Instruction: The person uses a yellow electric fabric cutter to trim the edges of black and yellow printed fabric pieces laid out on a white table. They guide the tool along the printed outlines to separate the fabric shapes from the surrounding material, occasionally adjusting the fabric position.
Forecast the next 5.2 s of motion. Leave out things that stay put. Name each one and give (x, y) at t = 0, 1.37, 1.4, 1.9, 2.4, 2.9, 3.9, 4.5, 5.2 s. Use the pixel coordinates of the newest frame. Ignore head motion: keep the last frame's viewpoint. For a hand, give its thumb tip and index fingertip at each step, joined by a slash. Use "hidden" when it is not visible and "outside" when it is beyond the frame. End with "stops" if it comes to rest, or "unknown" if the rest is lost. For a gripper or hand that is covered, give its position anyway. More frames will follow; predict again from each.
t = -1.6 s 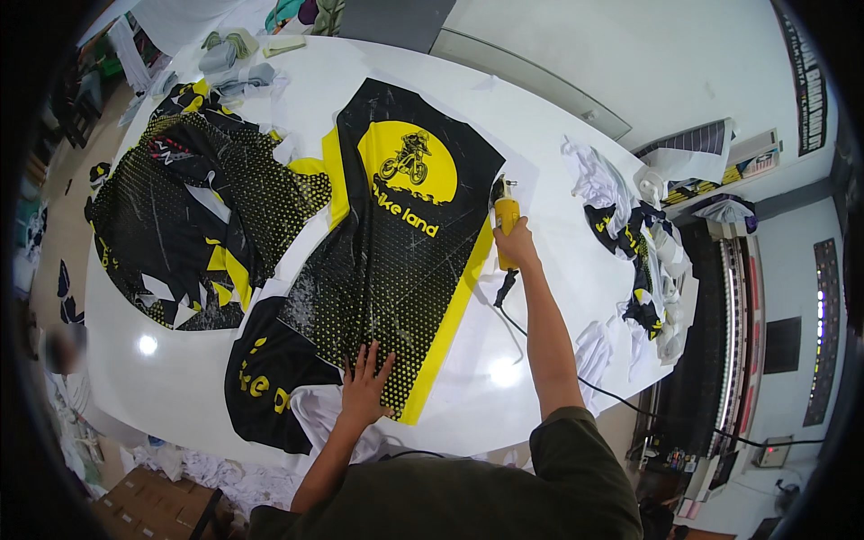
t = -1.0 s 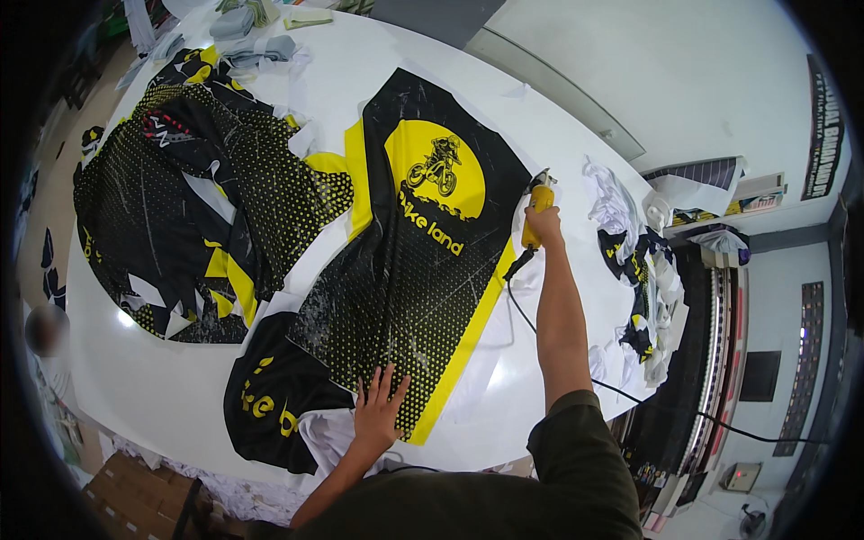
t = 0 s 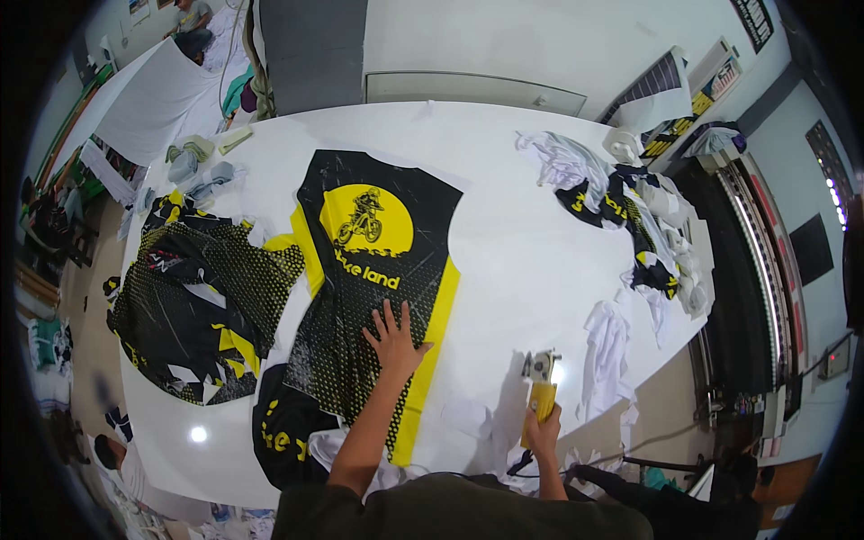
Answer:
yellow electric fabric cutter: (541, 396) (522, 377) (521, 377) (510, 340) (499, 307) (511, 311) (491, 297) (473, 271) (480, 269)
black and yellow jersey panel with biker logo: (371, 290) hidden hidden hidden (361, 335) (356, 340) hidden (372, 340) (368, 348)
right hand: (532, 410)/(548, 400) (522, 401)/(537, 384) (521, 399)/(536, 381) (510, 363)/(525, 349) (503, 330)/(516, 314) (520, 331)/(526, 308) (498, 319)/(507, 298) (472, 294)/(491, 275) (480, 291)/(496, 272)

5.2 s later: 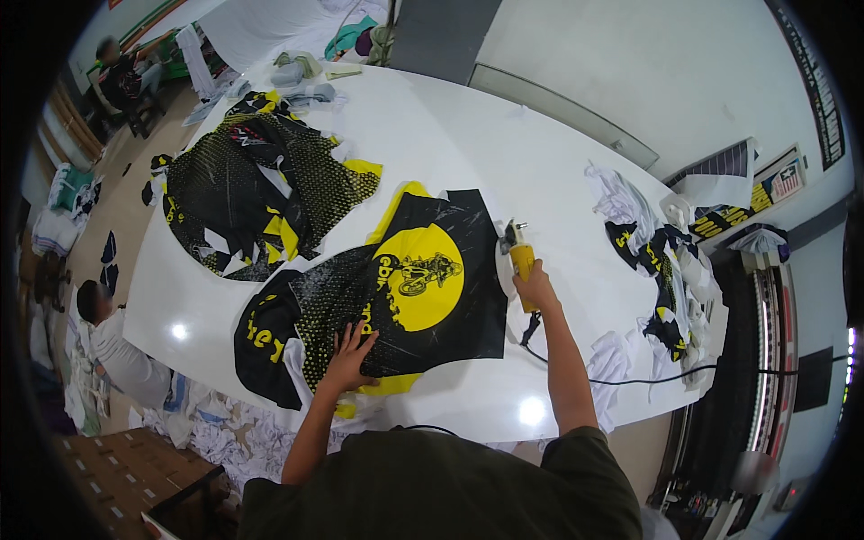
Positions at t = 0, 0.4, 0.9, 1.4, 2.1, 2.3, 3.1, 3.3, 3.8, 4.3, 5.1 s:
yellow electric fabric cutter: (521, 258) (518, 257) (512, 239) (501, 210) (543, 275) (567, 334) (562, 387) (571, 381) (596, 386) (592, 372) (500, 406)
black and yellow jersey panel with biker logo: (391, 294) (382, 290) (380, 296) (380, 301) (390, 297) (392, 297) (250, 195) stops
black sleeve panel with yellow ebike land lettering: (265, 346) (265, 346) (265, 346) (265, 346) (265, 346) (265, 346) (276, 329) (340, 317) (504, 305) (459, 212) (380, 308)
left hand: (377, 388)/(377, 333) (370, 388)/(372, 333) (367, 390)/(371, 333) (369, 392)/(372, 335) (397, 368)/(401, 353) (396, 305)/(398, 293) (305, 341)/(283, 325) (405, 365)/(382, 330) (509, 298)/(504, 283) (496, 236)/(462, 208) (384, 372)/(362, 315)
right hand: (515, 276)/(534, 266) (515, 278)/(532, 266) (511, 259)/(527, 247) (501, 230)/(516, 215) (542, 288)/(553, 283) (564, 343)/(568, 341) (559, 395)/(561, 394) (567, 390)/(569, 388) (591, 395)/(592, 393) (588, 381)/(591, 378) (501, 429)/(517, 407)

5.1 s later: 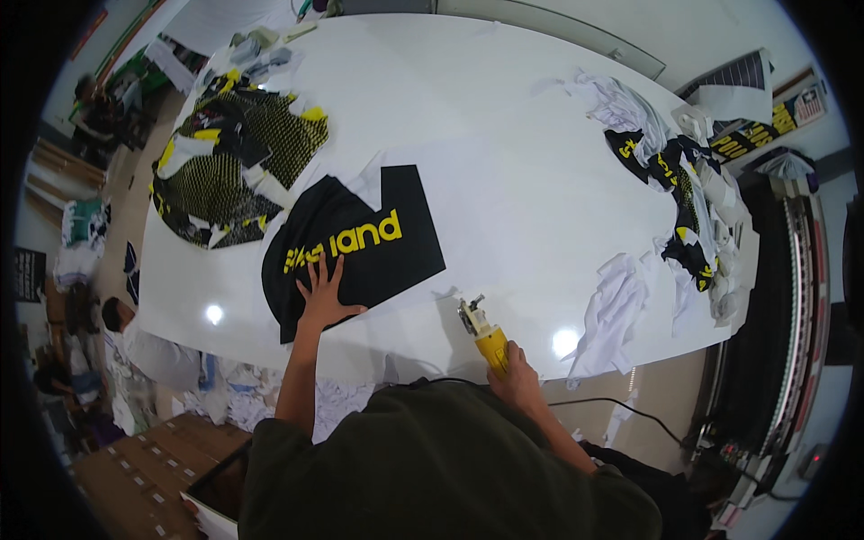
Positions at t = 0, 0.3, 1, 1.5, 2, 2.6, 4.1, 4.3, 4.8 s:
yellow electric fabric cutter: (490, 343) (476, 315) (466, 277) (455, 232) (441, 177) (529, 187) (502, 383) (489, 397) (474, 381)
black sleeve panel with yellow ebike land lettering: (348, 247) (345, 249) (339, 254) (340, 251) (339, 252) (352, 227) (400, 238) stops
right hand: (491, 369)/(510, 344) (472, 341)/(494, 320) (463, 302)/(485, 284) (454, 255)/(474, 240) (438, 199)/(458, 184) (519, 198)/(537, 197) (496, 407)/(521, 387) (479, 421)/(506, 404) (459, 404)/(490, 392)

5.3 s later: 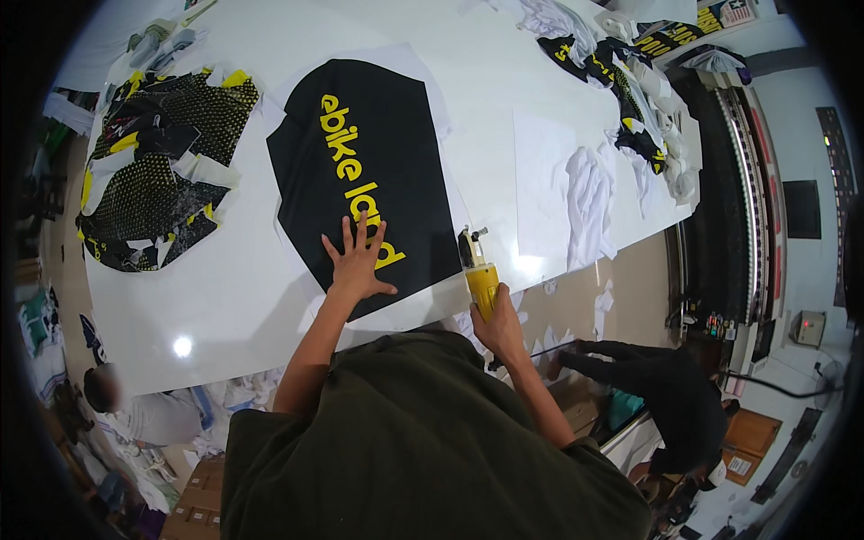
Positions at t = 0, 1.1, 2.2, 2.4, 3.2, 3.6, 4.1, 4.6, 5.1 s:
yellow electric fabric cutter: (481, 281) (460, 160) (480, 101) (529, 148) (594, 210) (566, 188) (504, 221) (488, 193) (482, 177)
black sleeve panel with yellow ebike land lettering: (362, 184) (361, 182) (310, 212) (305, 219) (451, 137) (360, 136) (345, 158) hidden hidden
left hand: (391, 296)/(382, 224) (394, 296)/(384, 226) (317, 273)/(292, 255) (340, 169)/(303, 155) (472, 107)/(459, 80) (351, 128)/(309, 125) (390, 206)/(335, 164) unknown
right hand: (475, 306)/(499, 286) (457, 183)/(478, 171) (475, 116)/(495, 107) (524, 161)/(540, 158) (590, 219)/(595, 219) (563, 202)/(570, 196) (508, 244)/(521, 224) (491, 219)/(507, 199) (481, 202)/(499, 188)

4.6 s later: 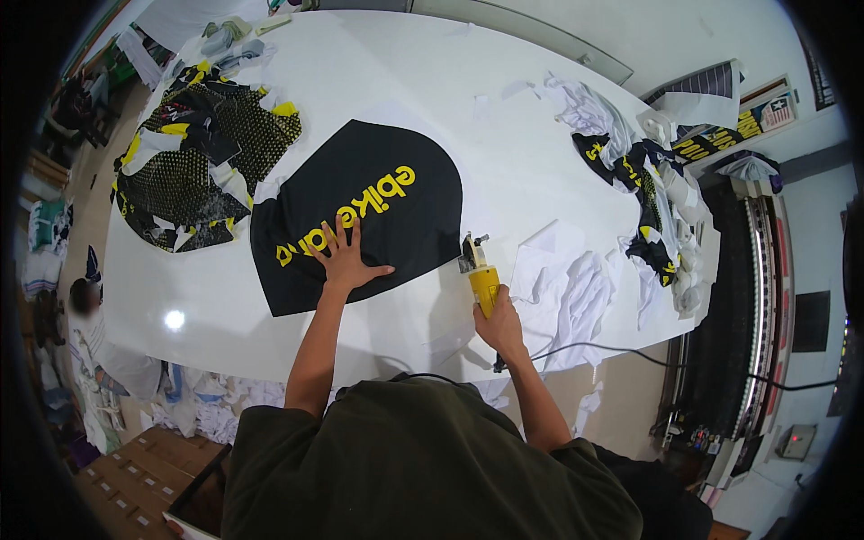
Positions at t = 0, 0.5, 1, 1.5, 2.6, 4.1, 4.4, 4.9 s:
yellow electric fabric cutter: (482, 282) (480, 266) (483, 221) (484, 188) (457, 141) (374, 109) (486, 135) (595, 255)
black sleeve panel with yellow ebike land lettering: hidden hidden hidden (357, 216) hidden (355, 216) (360, 212) (439, 223)
right hand: (478, 307)/(500, 291) (473, 289)/(494, 280) (477, 242)/(497, 234) (483, 208)/(499, 195) (470, 159)/(474, 137) (390, 126)/(393, 103) (486, 150)/(499, 138) (589, 267)/(599, 263)

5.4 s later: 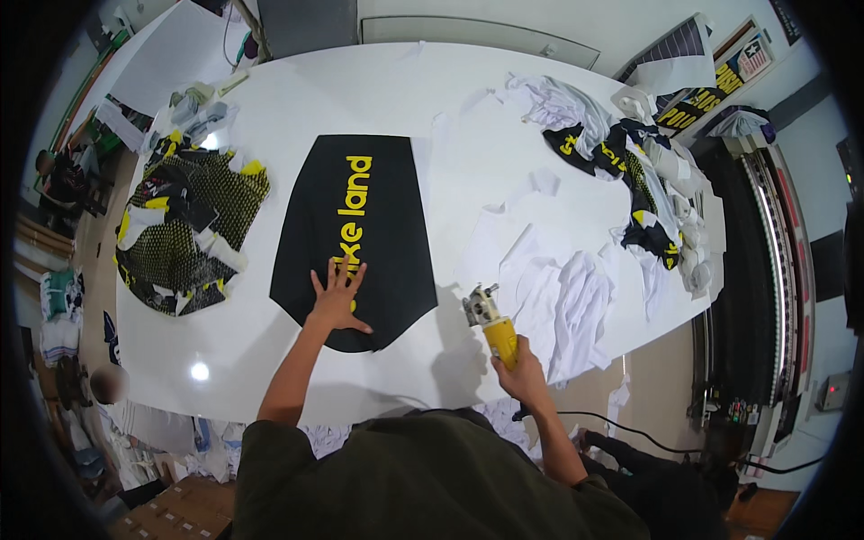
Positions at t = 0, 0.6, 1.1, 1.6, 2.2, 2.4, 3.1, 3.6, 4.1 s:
yellow electric fabric cutter: (498, 335) (440, 340) (436, 289) (438, 240) (443, 178) (446, 164) (474, 292) (476, 263) (356, 246)
black sleeve panel with yellow ebike land lettering: (354, 240) (341, 264) (339, 261) (340, 257) (341, 251) (337, 252) (161, 218) stops
left hand: (367, 335)/(362, 266) (341, 360)/(345, 291) (345, 360)/(348, 292) unknown
right hand: (499, 359)/(515, 344) (438, 366)/(460, 350) (430, 311)/(453, 301) (432, 261)/(456, 252) (434, 194)/(460, 186) (438, 181)/(464, 170) (466, 305)/(479, 300) (467, 275)/(477, 278) (352, 265)/(375, 260)

